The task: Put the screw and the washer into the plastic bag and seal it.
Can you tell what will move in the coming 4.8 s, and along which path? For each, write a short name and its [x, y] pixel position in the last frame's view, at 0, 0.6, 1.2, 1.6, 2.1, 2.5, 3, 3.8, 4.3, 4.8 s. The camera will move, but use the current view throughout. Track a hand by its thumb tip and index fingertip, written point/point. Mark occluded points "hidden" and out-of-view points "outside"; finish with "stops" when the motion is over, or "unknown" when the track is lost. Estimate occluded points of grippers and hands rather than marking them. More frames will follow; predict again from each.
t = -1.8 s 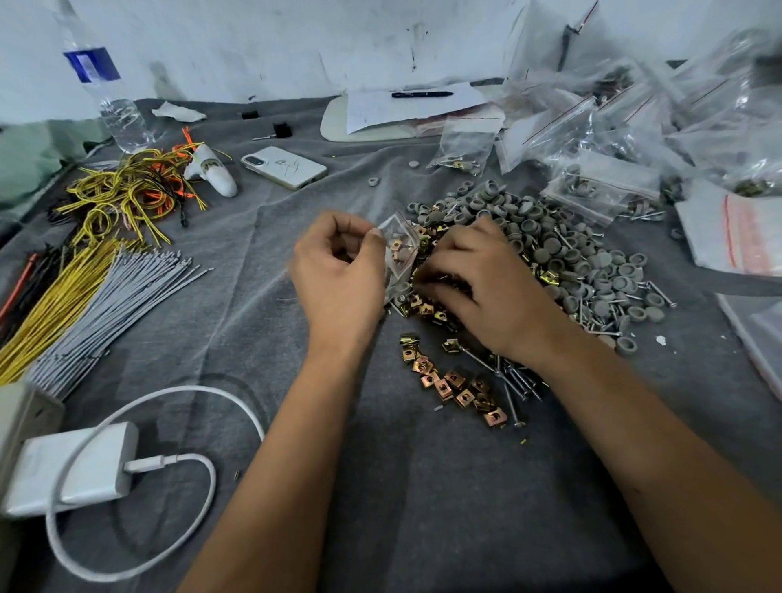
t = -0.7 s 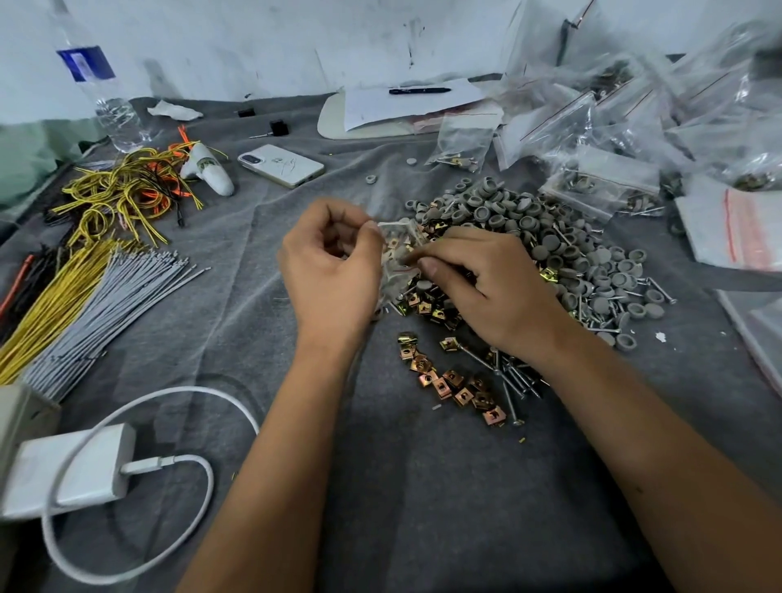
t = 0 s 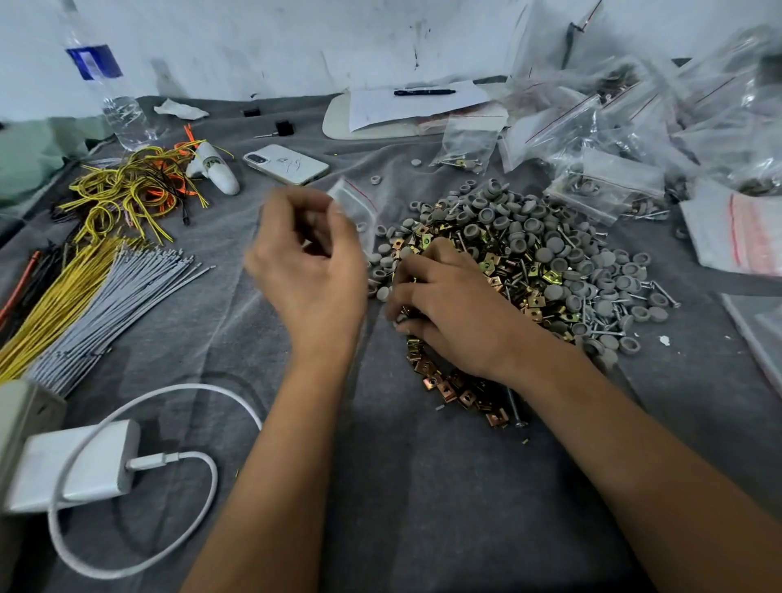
clear zip bag with red stripe: [354, 214] [416, 261] [409, 230] [429, 213] [454, 272] [446, 284] [446, 300] [451, 287] [455, 288] [451, 298]
left hand: [327, 214]/[331, 213] [401, 247]/[407, 240] [379, 217]/[383, 218] [365, 193]/[396, 187] [419, 236]/[431, 247] [404, 230]/[408, 226] [433, 259]/[429, 260] [407, 247]/[412, 251] [414, 246]/[410, 243] [423, 248]/[420, 258]
right hand: [393, 328]/[382, 312] [425, 267]/[428, 253] [426, 243]/[428, 236] [488, 118]/[464, 126] [478, 202]/[471, 203] [465, 219]/[464, 212] [439, 250]/[438, 247] [476, 222]/[474, 222] [464, 222]/[462, 222] [444, 235]/[447, 233]

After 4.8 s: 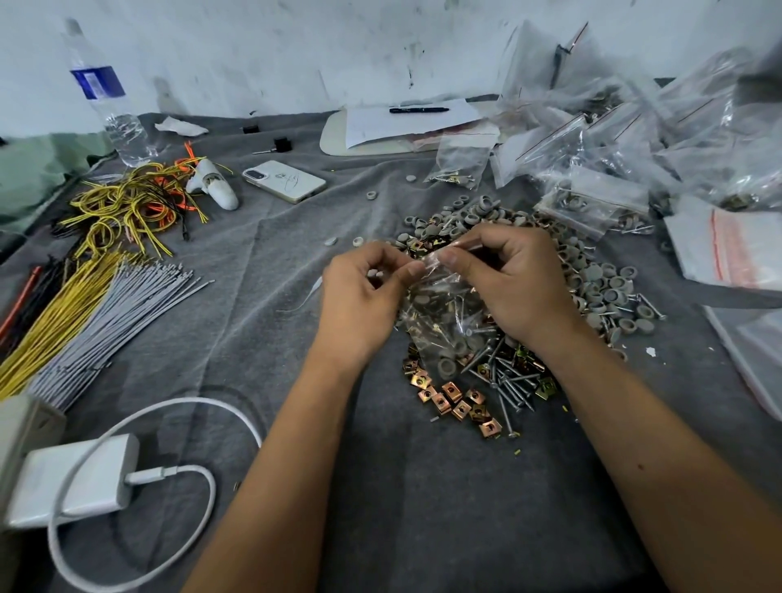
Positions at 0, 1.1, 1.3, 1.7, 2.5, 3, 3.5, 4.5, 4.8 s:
clear zip bag with red stripe: [445, 312] [444, 317] [426, 301] [526, 199] [613, 178] stops
clear zip bag with red stripe: hidden hidden hidden hidden outside outside outside [407, 277] [441, 279]
left hand: [418, 263]/[414, 273] [432, 269]/[424, 276] [408, 249]/[408, 251] [537, 223]/[497, 181] [750, 285]/[725, 277] [696, 300]/[700, 293] [696, 288]/[692, 293] [378, 253]/[400, 271] [419, 262]/[421, 272]
right hand: [437, 251]/[440, 249] [438, 251]/[434, 250] [430, 270]/[428, 270] [568, 160]/[555, 184] outside outside [745, 349]/outside [400, 278]/[391, 285] [430, 271]/[423, 272]

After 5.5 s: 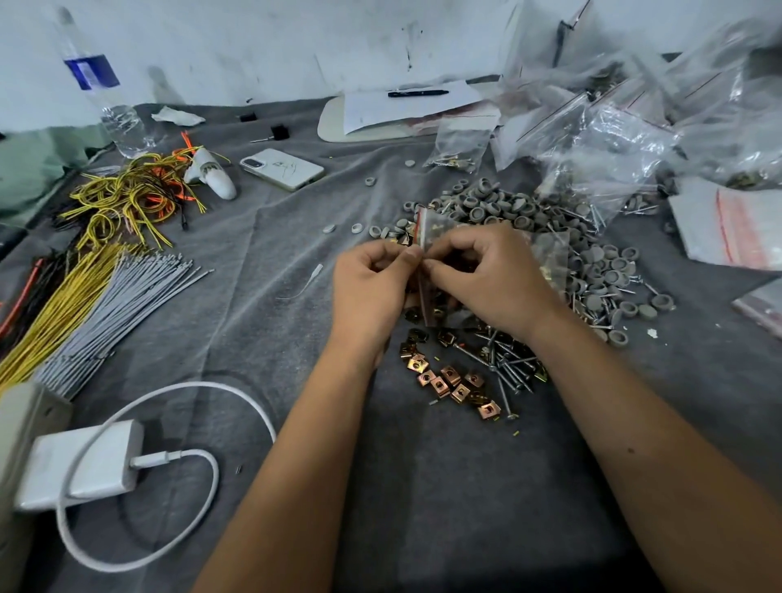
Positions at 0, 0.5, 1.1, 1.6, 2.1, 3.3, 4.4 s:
clear zip bag with red stripe: [442, 259] [441, 242] [429, 208] [358, 215] [397, 244] [363, 260] [371, 260]
left hand: [413, 251]/[421, 262] [391, 251]/[390, 262] [375, 240]/[376, 260] [325, 222]/[323, 226] [391, 246]/[392, 262] [387, 252]/[390, 272] [399, 262]/[401, 276]
right hand: [426, 266]/[421, 264] [481, 228]/[489, 239] [451, 215]/[457, 206] [446, 318]/[445, 298] [425, 244]/[422, 243] [419, 274]/[415, 249] [459, 325]/[463, 307]

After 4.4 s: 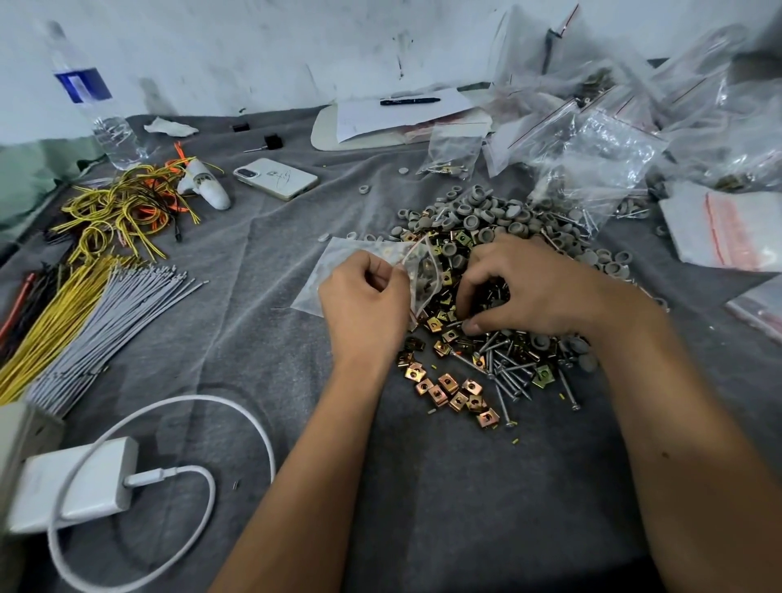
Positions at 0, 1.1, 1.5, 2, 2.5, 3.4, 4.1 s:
left hand: [394, 271]/[397, 284] [404, 261]/[402, 283] [407, 262]/[407, 281] [405, 267]/[409, 281] [404, 265]/[408, 281] [397, 268]/[398, 289] [406, 269]/[412, 288]
right hand: [456, 333]/[459, 314] [438, 285]/[420, 265] [445, 253]/[437, 241] [494, 317]/[490, 302] [464, 291]/[464, 285] [464, 269]/[464, 262] [528, 358]/[502, 327]

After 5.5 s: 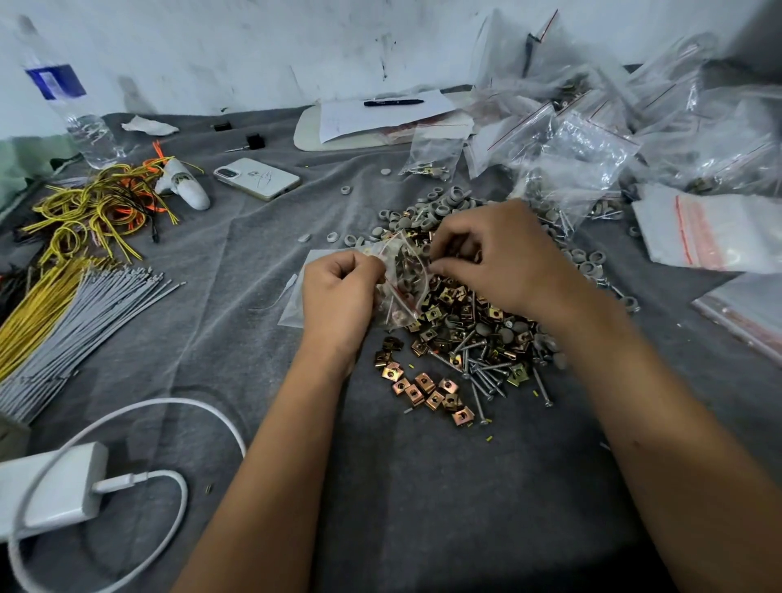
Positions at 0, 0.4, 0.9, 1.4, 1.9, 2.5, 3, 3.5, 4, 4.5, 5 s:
clear zip bag with red stripe: [367, 279] [368, 280] [368, 282] [359, 290] stops
right hand: [431, 272]/[429, 261] [477, 345]/[462, 324] [447, 301]/[460, 294] [415, 283]/[392, 281] [457, 288]/[470, 289] [411, 262]/[407, 256] [406, 280]/[399, 280] [455, 341]/[456, 334] [457, 355]/[455, 352] [450, 354]/[448, 352] [417, 274]/[405, 272]

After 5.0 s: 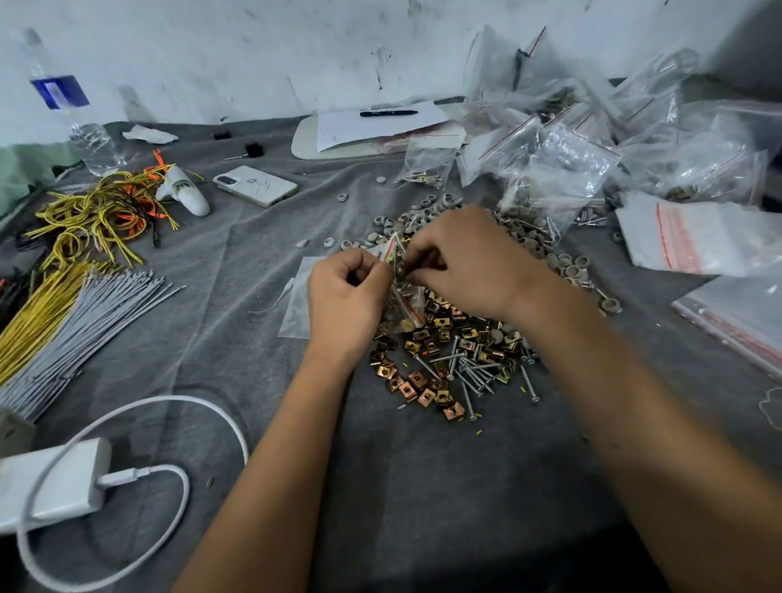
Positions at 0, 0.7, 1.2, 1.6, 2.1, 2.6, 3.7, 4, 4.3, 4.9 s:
clear zip bag with red stripe: [354, 291] [355, 291] [355, 293] [358, 291] [358, 291] [358, 290] [349, 273] [353, 271] [348, 272] [361, 274]
long silver screw: [425, 366] [425, 348] [425, 335] [400, 253] hidden hidden hidden hidden hidden hidden
left hand: [384, 271]/[377, 291] [366, 268]/[358, 289] [367, 269]/[362, 289] [381, 269]/[374, 292] [378, 269]/[373, 289] [384, 268]/[377, 289] [328, 253]/[333, 274] [329, 255]/[329, 276] [326, 257]/[323, 278] [344, 258]/[341, 279]
right hand: [410, 277]/[399, 275] [411, 356]/[431, 347] [411, 320]/[415, 326] [404, 261]/[409, 268] [435, 358]/[442, 356] [413, 277]/[415, 275] [394, 328]/[392, 309] [396, 310]/[400, 301] [408, 297]/[407, 292] [400, 300]/[403, 294]

